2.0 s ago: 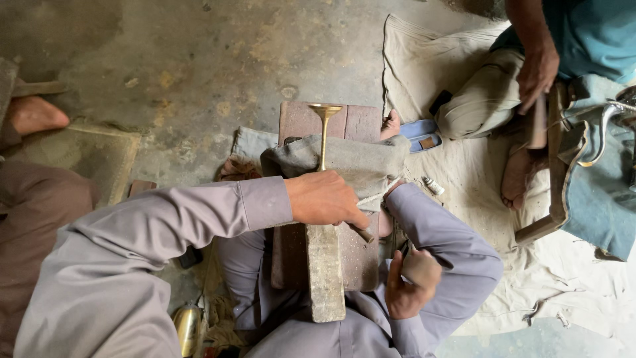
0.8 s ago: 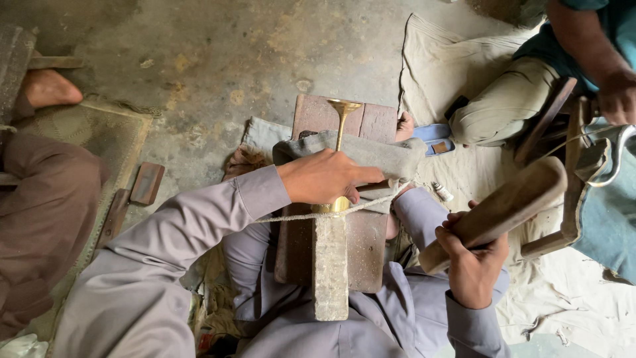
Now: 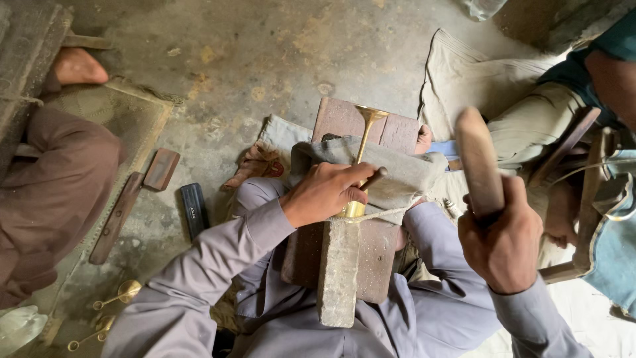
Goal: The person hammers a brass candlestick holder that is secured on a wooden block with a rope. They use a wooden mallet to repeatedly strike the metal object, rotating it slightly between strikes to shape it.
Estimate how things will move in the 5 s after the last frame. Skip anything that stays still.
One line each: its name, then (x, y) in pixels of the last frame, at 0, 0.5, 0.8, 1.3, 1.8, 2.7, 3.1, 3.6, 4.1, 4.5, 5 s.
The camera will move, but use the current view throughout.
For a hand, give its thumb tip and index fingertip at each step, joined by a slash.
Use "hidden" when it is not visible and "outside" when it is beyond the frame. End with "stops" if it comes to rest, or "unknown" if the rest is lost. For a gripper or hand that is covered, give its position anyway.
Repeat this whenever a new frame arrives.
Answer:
wooden mallet stick: (486, 189) (458, 174) (442, 152) (470, 196) (472, 191) (417, 137) (377, 128) (464, 187) (535, 210) (469, 211) (455, 158)
small metal chisel: (368, 183) (333, 180) (342, 179) (354, 183) (322, 181) (323, 181) (323, 179) (334, 166) (373, 191) (367, 189) (349, 179)
left hand: (368, 195)/(369, 175) (348, 189)/(336, 180) (353, 191)/(343, 173) (361, 199)/(353, 179) (335, 185)/(323, 182) (336, 185)/(324, 184) (336, 185)/(325, 183) (343, 176)/(334, 165) (356, 191)/(384, 182) (353, 196)/(378, 179) (355, 187)/(348, 173)
right hand: (480, 209)/(479, 184) (469, 188)/(467, 144) (447, 168)/(448, 119) (471, 204)/(468, 168) (482, 203)/(483, 163) (393, 117)/(373, 107) (396, 115)/(383, 104) (471, 189)/(478, 157) (491, 230)/(515, 209) (474, 205)/(487, 187) (453, 154)/(441, 133)

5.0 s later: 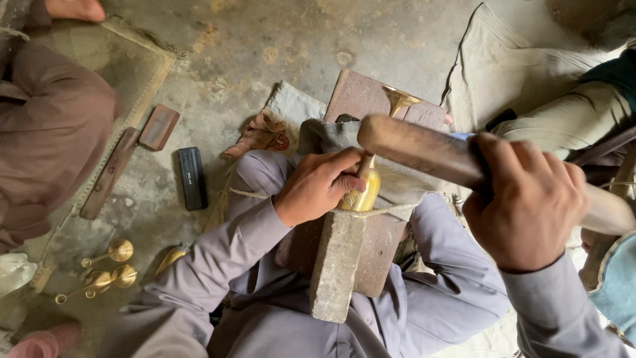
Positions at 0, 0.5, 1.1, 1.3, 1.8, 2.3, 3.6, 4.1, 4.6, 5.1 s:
wooden mallet stick: (487, 169) (458, 163) (450, 114) (460, 114) (520, 154) (500, 164) (447, 225) (390, 191) (494, 193) (504, 170)
small metal chisel: (363, 171) (347, 151) (349, 153) (352, 152) (356, 158) (362, 158) (349, 158) (327, 174) (380, 158) (387, 162)
long-stemmed brass goblet-shaped holder: (372, 171) (372, 171) (372, 171) (372, 171) (372, 171) (372, 171) (372, 171) (361, 161) (376, 156) (376, 156)
left hand: (368, 181)/(363, 164) (359, 163)/(344, 153) (364, 164)/(349, 158) (367, 165)/(352, 158) (371, 168)/(357, 161) (375, 170)/(361, 160) (361, 169)/(354, 164) (333, 196)/(324, 179) (386, 177)/(387, 143) (388, 181)/(388, 149)
right hand: (485, 163)/(477, 138) (468, 171)/(473, 135) (475, 121)/(456, 86) (479, 120)/(468, 83) (497, 144)/(479, 106) (496, 164)/(490, 135) (434, 242)/(457, 215) (362, 211)/(378, 180) (459, 220)/(484, 194) (492, 202)/(501, 165)

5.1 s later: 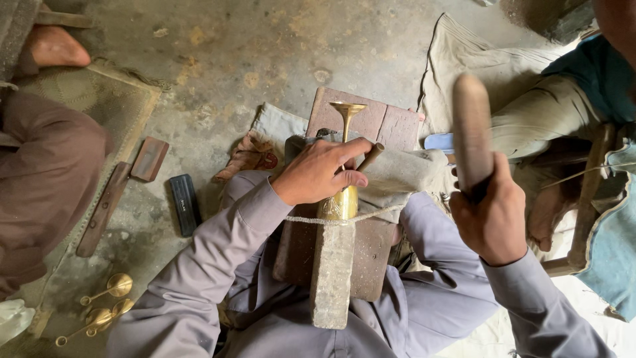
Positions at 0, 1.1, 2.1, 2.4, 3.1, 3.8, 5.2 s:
wooden mallet stick: (475, 159) (473, 167) (451, 141) (470, 163) (450, 142) (469, 153) (456, 142)
small metal chisel: (366, 164) (359, 169) (334, 166) (320, 172) (334, 166) (346, 166) (353, 166)
left hand: (369, 182)/(366, 152) (365, 186)/(360, 162) (347, 176)/(336, 162) (342, 170)/(329, 152) (347, 173)/(333, 164) (358, 179)/(344, 159) (360, 183)/(351, 167)
right hand: (469, 190)/(471, 155) (466, 183)/(473, 154) (452, 147)/(450, 133) (451, 159)/(440, 136) (453, 144)/(443, 115) (463, 162)/(462, 131) (458, 156)/(448, 130)

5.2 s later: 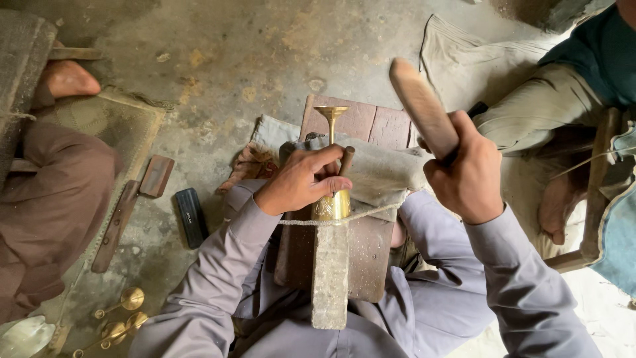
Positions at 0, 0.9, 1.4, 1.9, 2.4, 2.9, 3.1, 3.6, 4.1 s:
wooden mallet stick: (442, 137) (476, 178) (446, 148) (460, 158) (460, 165) (449, 196) (471, 210) (473, 210) (467, 174)
small metal chisel: (344, 168) (323, 177) (330, 169) (361, 168) (356, 170) (329, 169) (318, 169) (294, 169) (346, 165)
left hand: (351, 184)/(343, 170) (335, 185)/(322, 178) (347, 177)/(326, 176) (366, 184)/(359, 164) (362, 185)/(349, 167) (335, 204)/(329, 192) (337, 216)/(341, 210) (306, 170)/(294, 167) (351, 180)/(346, 157)
right hand: (446, 152)/(433, 126) (436, 151)/(433, 147) (452, 153)/(451, 124) (453, 172)/(457, 150) (458, 169)/(454, 143) (431, 194)/(432, 161) (432, 201)/(423, 175) (474, 216)/(484, 191) (475, 204)/(479, 155)

